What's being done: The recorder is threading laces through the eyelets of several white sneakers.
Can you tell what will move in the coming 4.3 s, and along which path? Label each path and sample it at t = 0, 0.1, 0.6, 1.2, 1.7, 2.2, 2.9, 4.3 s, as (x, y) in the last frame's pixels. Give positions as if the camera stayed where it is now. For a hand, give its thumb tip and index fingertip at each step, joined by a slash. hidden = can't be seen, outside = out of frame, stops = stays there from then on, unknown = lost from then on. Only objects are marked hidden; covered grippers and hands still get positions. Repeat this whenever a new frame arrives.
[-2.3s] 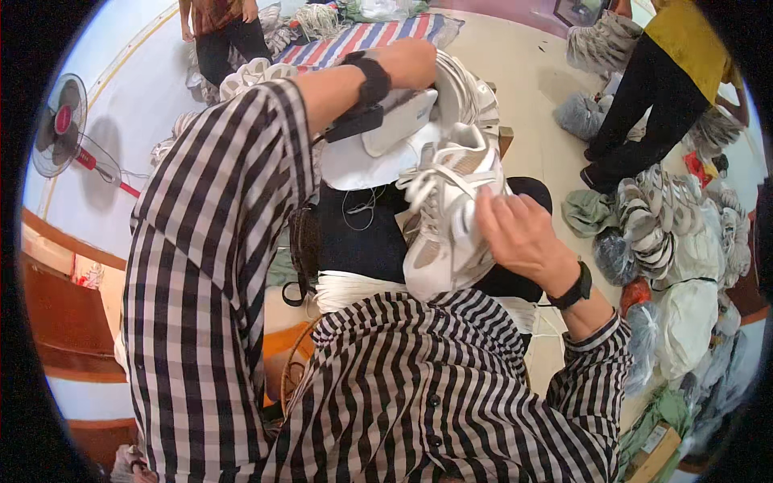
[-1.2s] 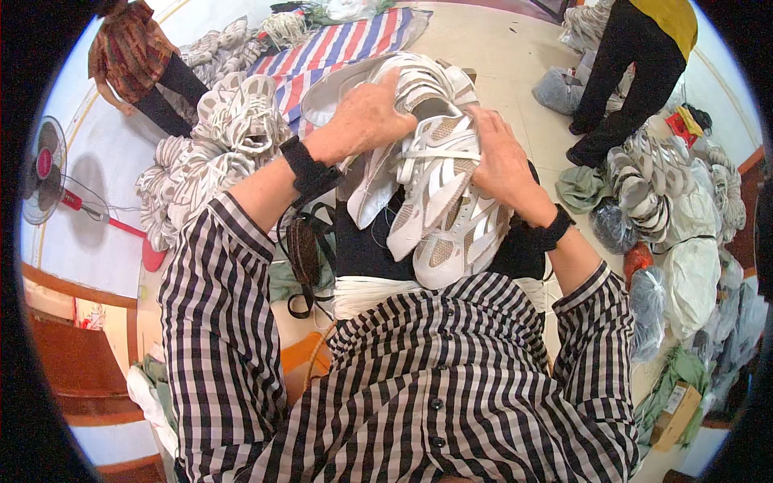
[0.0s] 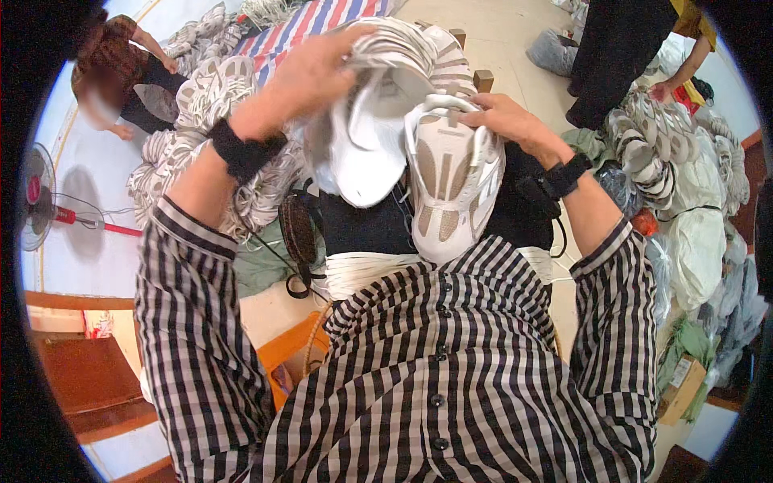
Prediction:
nested stack of laced sneaker uppers: (368, 103) (350, 94) (346, 98) (346, 98) (346, 98) (346, 98) (346, 98) (363, 85)
small stack of white and beige sneaker uppers: (452, 175) (455, 172) (447, 175) (431, 170) (433, 142) (429, 128) (429, 153) (511, 188)
left hand: (347, 73)/(369, 38) (317, 51)/(335, 25) (408, 148)/(399, 138) (391, 103)/(401, 108) (364, 89)/(383, 120) (356, 85)/(380, 118) (358, 89)/(384, 121) (470, 144)/(470, 114)
right hand: (457, 118)/(461, 103) (465, 114)/(461, 108) (461, 101)/(449, 105) (461, 138)/(459, 155) (446, 151)/(442, 158) (453, 147)/(455, 148) (477, 107)/(454, 117) (542, 162)/(517, 125)

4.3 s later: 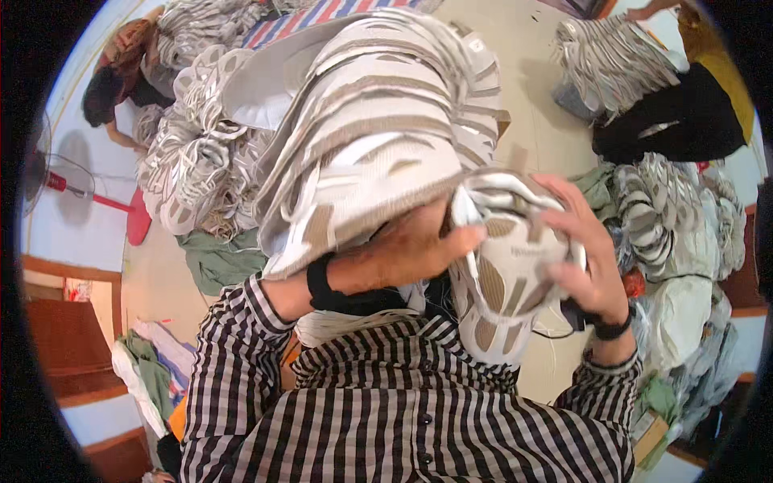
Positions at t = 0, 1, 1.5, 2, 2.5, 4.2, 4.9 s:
nested stack of laced sneaker uppers: (362, 139) (369, 108) (354, 121) stops
small stack of white and beige sneaker uppers: (507, 266) (469, 225) (477, 219) (477, 219) (477, 219) (477, 219) (480, 212)
flat white shoelace: hidden hidden hidden (396, 295) (396, 294) (452, 301) (521, 257)
left hand: (475, 228)/(482, 183) (440, 134)/(434, 142) (408, 202)/(410, 184) (374, 313)/(379, 305) (388, 286)/(384, 281) (70, 265)/(68, 262) (474, 225)/(458, 159)
right hand: (548, 262)/(532, 213) (497, 148)/(494, 150) (550, 156)/(544, 139) (509, 337)/(510, 332) (476, 349)/(471, 341) (643, 266)/(643, 266) (499, 211)/(503, 205)

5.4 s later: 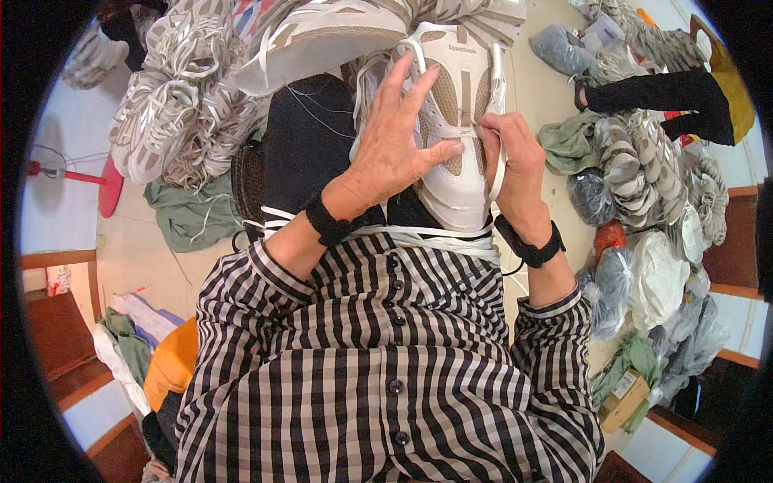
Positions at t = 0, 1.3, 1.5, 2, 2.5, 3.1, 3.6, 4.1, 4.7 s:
small stack of white and beige sneaker uppers: (459, 127) (449, 123) (450, 122) (448, 121) (456, 124) (461, 125) (456, 122) (448, 116) (442, 124)
flat white shoelace: (498, 175) (521, 174) (509, 169) (502, 165) (508, 164) (496, 166) (507, 161) (529, 168) (316, 133)
left hand: (457, 149)/(435, 70) (286, 110)/(287, 104) (154, 160)/(146, 147) (353, 156)/(356, 109) (441, 131)/(418, 54) (450, 131)/(431, 58) (450, 137)/(446, 110) (462, 135)/(461, 118) (95, 222)/(91, 216)
right hand: (482, 131)/(484, 119) (491, 132)/(490, 122) (484, 130)/(485, 119) (486, 130)/(487, 122) (484, 130)/(488, 125) (492, 135)/(479, 115) (484, 125)/(490, 125) (513, 101)/(501, 114) (604, 111)/(587, 120)

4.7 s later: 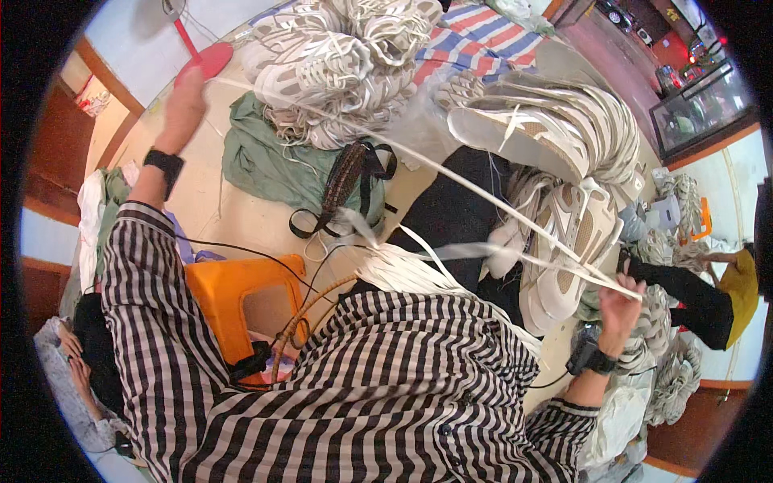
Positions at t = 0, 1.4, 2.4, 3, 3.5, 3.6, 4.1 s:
flat white shoelace: (507, 211) (547, 242) (559, 247) (558, 246) (561, 248) (556, 246) (571, 254)
left hand: (200, 88)/(201, 79) (495, 221)/(520, 221) (161, 78)/(167, 71) (106, 124)/(106, 128) (300, 116)/(332, 101) (417, 168)/(458, 168) (554, 225)/(560, 226)
right hand: (644, 288)/(632, 290) (557, 294)/(564, 283) (591, 443)/(595, 440) outside (600, 287)/(599, 281) (587, 242)/(589, 235) (602, 237)/(600, 234)

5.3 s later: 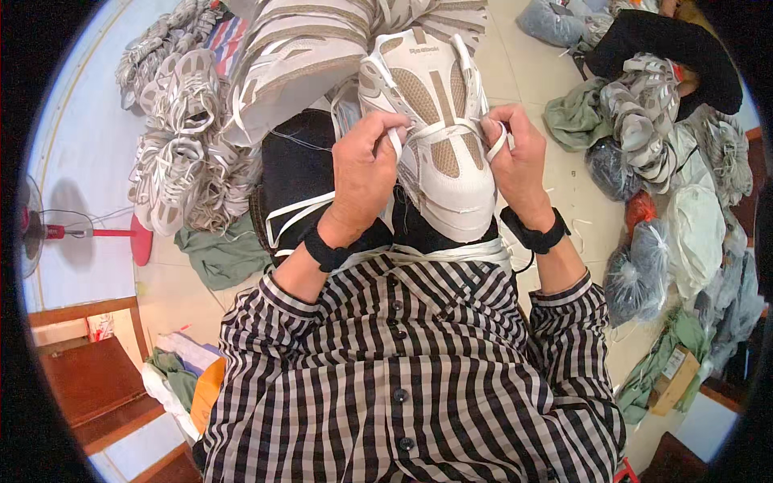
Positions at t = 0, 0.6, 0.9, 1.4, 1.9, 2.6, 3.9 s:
flat white shoelace: (441, 127) (440, 129) (441, 131) (448, 129) (465, 128) (441, 139) (455, 146)
left hand: (389, 135)/(403, 123) (396, 138)/(405, 126) (409, 138)/(410, 128) (413, 146)/(419, 127) (432, 135)/(442, 116) (424, 148)/(426, 120) (429, 144)/(434, 139)
right hand: (485, 120)/(490, 120) (478, 118)/(482, 114) (479, 116)/(483, 119) (482, 115)/(486, 118) (479, 118)/(483, 118) (476, 120)/(471, 111) (472, 133)/(472, 122)

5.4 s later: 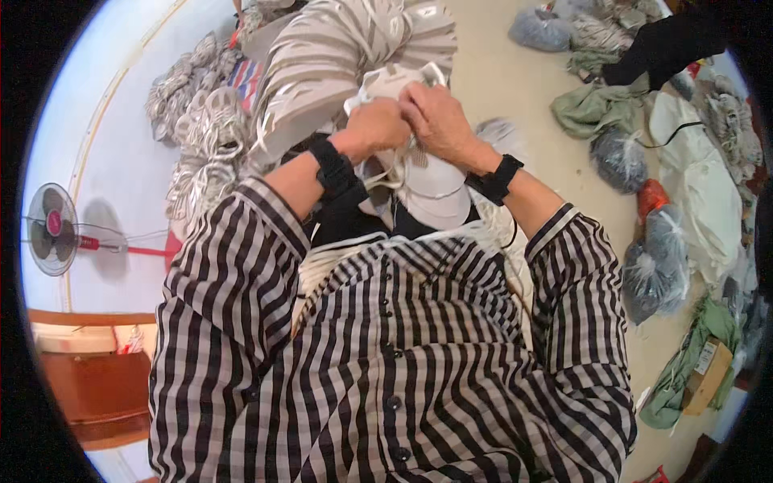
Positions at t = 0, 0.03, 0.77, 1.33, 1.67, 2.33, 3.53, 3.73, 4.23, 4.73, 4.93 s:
flat white shoelace: (393, 179) (389, 179) (386, 181) (398, 152) (395, 139) (392, 151) (400, 134) (399, 132) (401, 128) (381, 132) (341, 148)
left hand: (404, 127)/(397, 124) (402, 129)/(395, 127) (403, 125)/(400, 128) (396, 77)/(397, 84) (402, 68)/(406, 72) (367, 38)/(364, 46) (383, 72)/(393, 75) (386, 77)/(397, 83) (381, 76)/(389, 87) (371, 60)/(384, 74) (307, 21)/(318, 20)
right hand: (402, 101)/(405, 96) (402, 103)/(405, 99) (405, 108)/(410, 104) (414, 111)/(415, 111) (395, 144)/(394, 134) (398, 60)/(395, 72) (390, 57)/(397, 62) (392, 55)/(398, 60) (388, 53)/(394, 61) (400, 59)/(396, 59) (399, 73)/(400, 72)

